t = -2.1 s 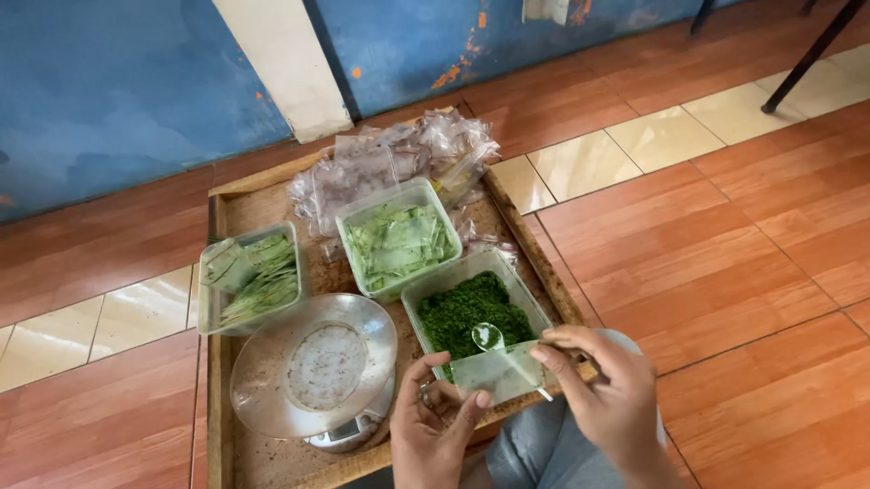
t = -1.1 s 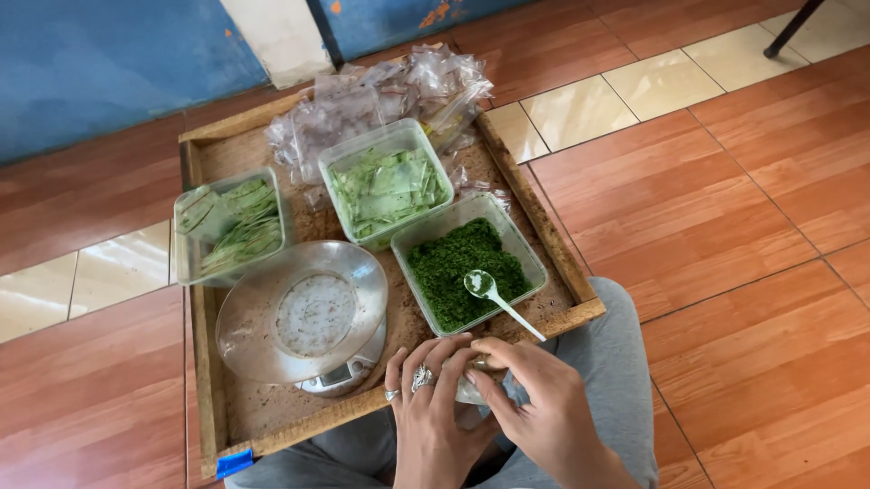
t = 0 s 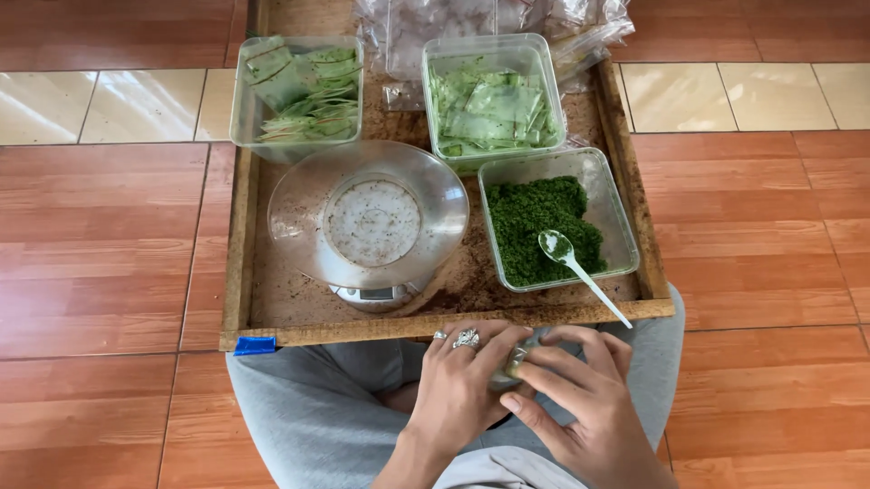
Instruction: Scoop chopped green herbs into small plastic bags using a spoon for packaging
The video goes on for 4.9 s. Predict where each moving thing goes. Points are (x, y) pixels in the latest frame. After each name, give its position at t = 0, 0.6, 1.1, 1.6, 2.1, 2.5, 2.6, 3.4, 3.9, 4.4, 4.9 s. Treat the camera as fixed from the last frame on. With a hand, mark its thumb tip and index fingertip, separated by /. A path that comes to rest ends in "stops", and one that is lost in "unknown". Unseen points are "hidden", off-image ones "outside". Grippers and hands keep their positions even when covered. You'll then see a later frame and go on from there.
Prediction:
small clear plastic bag: (514, 364) (520, 347) (465, 384) (501, 321) (549, 219) (541, 215) (547, 210) (550, 215) (547, 217) (547, 219) (549, 228)
white plastic spoon: (579, 272) (579, 272) (579, 272) (579, 272) (579, 272) (603, 250) (617, 244) (618, 234) (609, 238) (629, 237) (659, 209)
left hand: (532, 374)/(525, 331) (510, 356)/(499, 300) (495, 378)/(480, 363) (555, 301)/(537, 312) (591, 206)/(582, 210) (584, 209)/(571, 212) (591, 208)/(576, 206) (584, 216)/(572, 212) (582, 216)/(568, 216) (580, 221)/(562, 209) (572, 243)/(563, 216)
right hand: (506, 393)/(513, 377) (515, 399)/(528, 377) (550, 429)/(511, 403) (632, 320)/(671, 274) (558, 318)/(589, 276) (627, 257)/(613, 250) (641, 253)/(630, 248) (660, 236)/(642, 234) (641, 238)/(619, 238) (679, 236)/(657, 239) (722, 210)/(686, 206)

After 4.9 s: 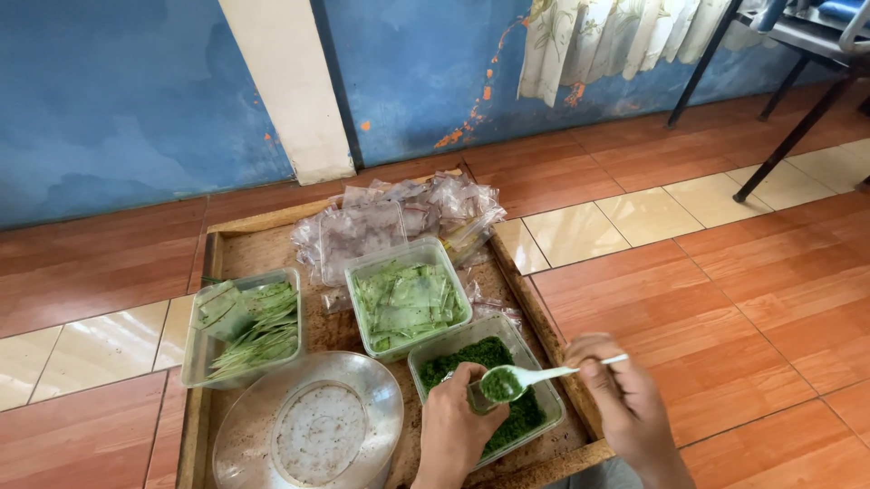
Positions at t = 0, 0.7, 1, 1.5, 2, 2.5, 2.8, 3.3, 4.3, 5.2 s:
white plastic spoon: (545, 374) (509, 400) (559, 359) (542, 407) (537, 401) (529, 415) (555, 406) (526, 390) (570, 369) (544, 415)
left hand: (504, 406)/(488, 382) (506, 409)/(491, 394) (507, 396)/(490, 394) (497, 385)/(486, 383) (495, 382)/(483, 383) (497, 384)/(483, 375) (496, 383)/(477, 367) (507, 404)/(484, 367) (519, 413)/(479, 357) (513, 408)/(461, 339)
right hand: (587, 366)/(564, 365) (527, 415)/(520, 412) (608, 357)/(584, 356) (566, 395)/(553, 405) (563, 390)/(549, 393) (554, 404)/(539, 404) (593, 397)/(584, 398) (550, 389)/(542, 390) (608, 369)/(592, 366) (490, 403)/(501, 386)

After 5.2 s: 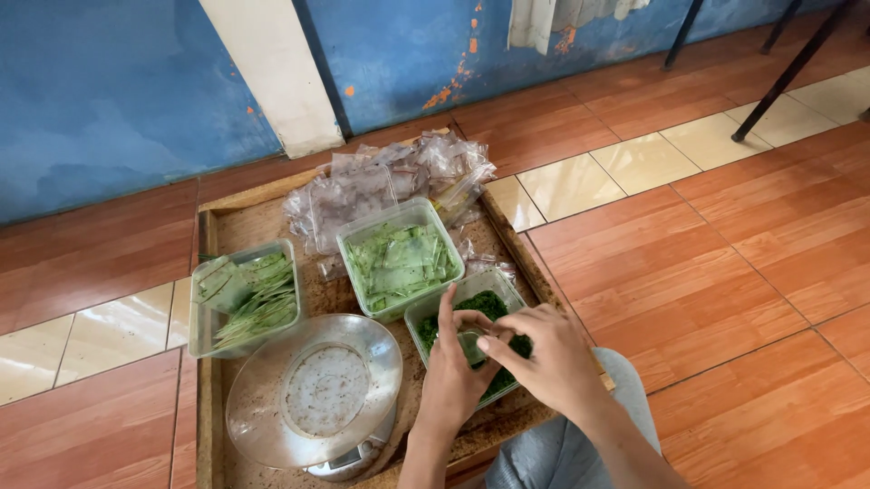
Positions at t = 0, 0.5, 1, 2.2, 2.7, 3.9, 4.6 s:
small clear plastic bag: (474, 345) (488, 334) (482, 336) (444, 342) (448, 347) (474, 341) (472, 353)
white plastic spoon: (531, 348) (519, 372) (519, 372) (518, 370) (541, 324) (551, 299) (486, 369)
left hand: (506, 347)/(451, 286) (498, 359)/(466, 290) (506, 353)/(476, 298) (453, 324)/(443, 311) (468, 335)/(463, 331) (502, 344)/(487, 325) (500, 352)/(497, 336)
right hand: (482, 344)/(493, 328) (504, 322)/(510, 318) (490, 336)/(494, 333) (521, 398)/(524, 384) (551, 328)/(546, 323) (591, 285)/(581, 282) (482, 374)/(487, 382)

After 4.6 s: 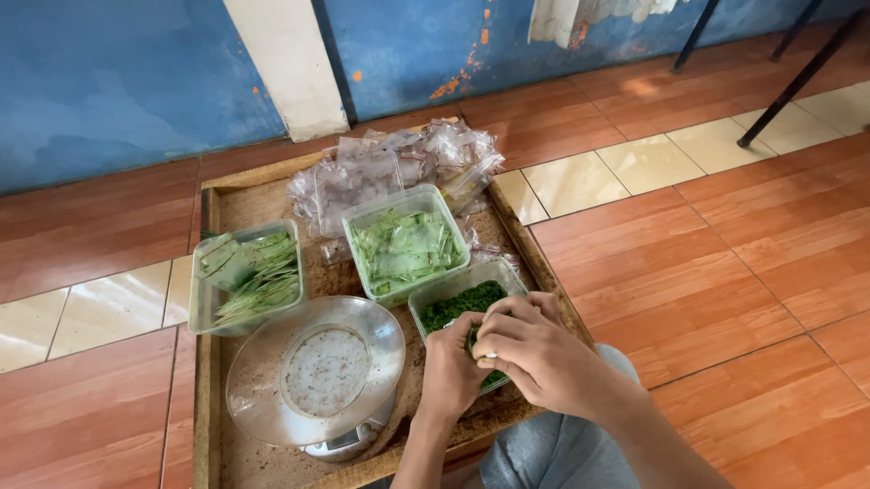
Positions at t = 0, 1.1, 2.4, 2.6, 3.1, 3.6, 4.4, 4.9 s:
small clear plastic bag: (473, 340) (457, 349) (450, 330) (453, 329) (472, 330) (476, 340) (474, 345) (462, 350)
white plastic spoon: (489, 353) (551, 331) (520, 337) (535, 326) (535, 295) (496, 332) (517, 326) (555, 323)
left hand: (500, 340)/(498, 323) (446, 313)/(450, 283) (486, 326)/(471, 305) (489, 325)/(472, 303) (503, 338)/(483, 301) (510, 345)/(488, 306) (499, 353)/(480, 307) (442, 307)/(463, 292)
right hand: (484, 359)/(489, 367) (566, 329)/(560, 326) (534, 321)/(525, 329) (560, 310)/(550, 313) (568, 280)/(558, 274) (503, 334)/(504, 341) (535, 325)/(528, 327) (578, 318)/(567, 312)

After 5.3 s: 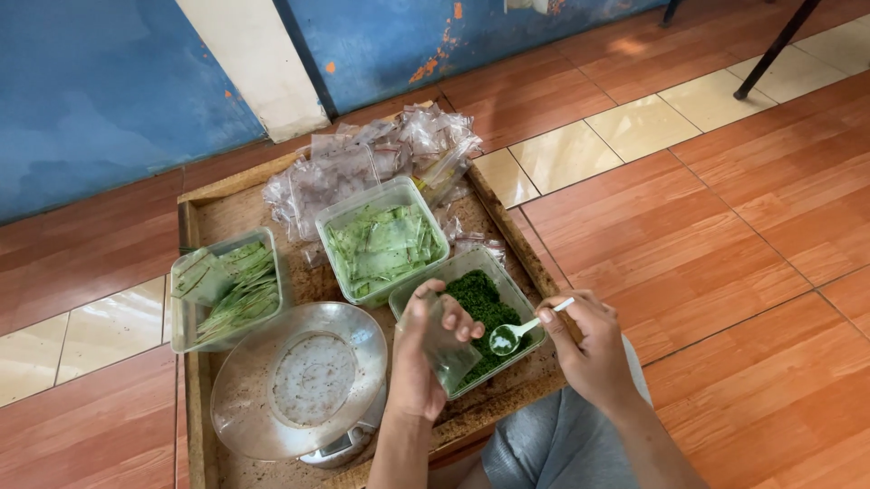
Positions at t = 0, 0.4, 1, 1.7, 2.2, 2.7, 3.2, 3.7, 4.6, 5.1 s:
small clear plastic bag: (447, 346) (428, 324) (442, 322) (470, 319) (471, 318) (475, 321) (454, 330) (471, 335) (531, 309) (496, 315)
white plastic spoon: (527, 326) (515, 332) (551, 292) (487, 340) (484, 338) (488, 344) (533, 304) (488, 359) stops
left hand: (421, 304)/(443, 286) (462, 314)/(441, 291) (472, 326)/(423, 271) (494, 333)/(460, 271) (493, 336)/(472, 275) (498, 343)/(475, 280) (450, 302)/(426, 255) (445, 292)/(468, 247) (506, 340)/(504, 316) (491, 347)/(488, 323)
right hand: (541, 314)/(535, 319) (534, 310)/(524, 319) (589, 275)/(581, 267) (476, 350)/(478, 356) (475, 342)/(474, 345) (480, 348)/(481, 345) (546, 310)/(544, 309) (492, 355)/(484, 331) (508, 337)/(519, 339) (505, 340)/(507, 314)

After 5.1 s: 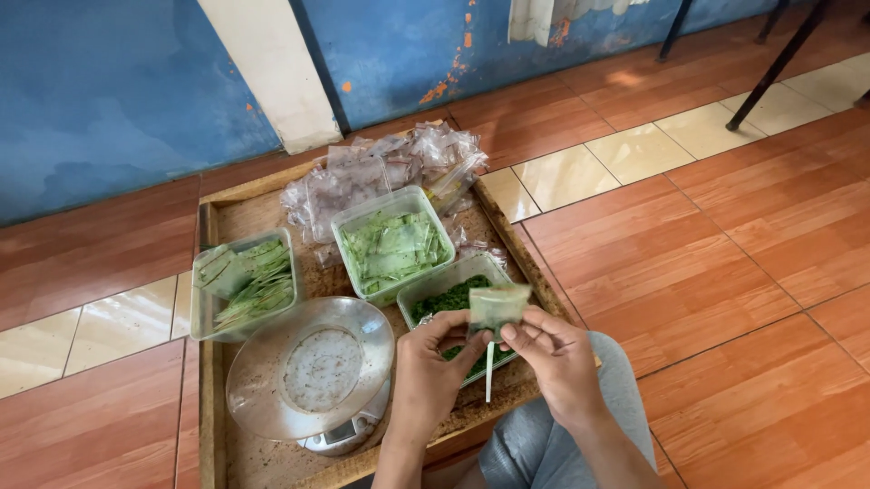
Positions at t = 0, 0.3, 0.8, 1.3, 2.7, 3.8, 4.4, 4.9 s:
small clear plastic bag: (496, 310) (500, 315) (417, 354) (302, 403) (220, 327) (197, 243) (182, 238) (186, 245)
left hand: (491, 337)/(489, 315) (480, 333)/(476, 323) (425, 350)/(420, 335) (333, 399)/(317, 372) (183, 315)/(183, 306) (167, 234)/(164, 227) (150, 227)/(150, 224) (152, 237)/(155, 229)
right hand: (504, 335)/(506, 312) (502, 334)/(494, 313) (462, 378)/(454, 342) (500, 385)/(494, 363) (585, 358)/(580, 350) (597, 359)/(598, 352) (594, 356)/(593, 350) (591, 357)/(589, 351)

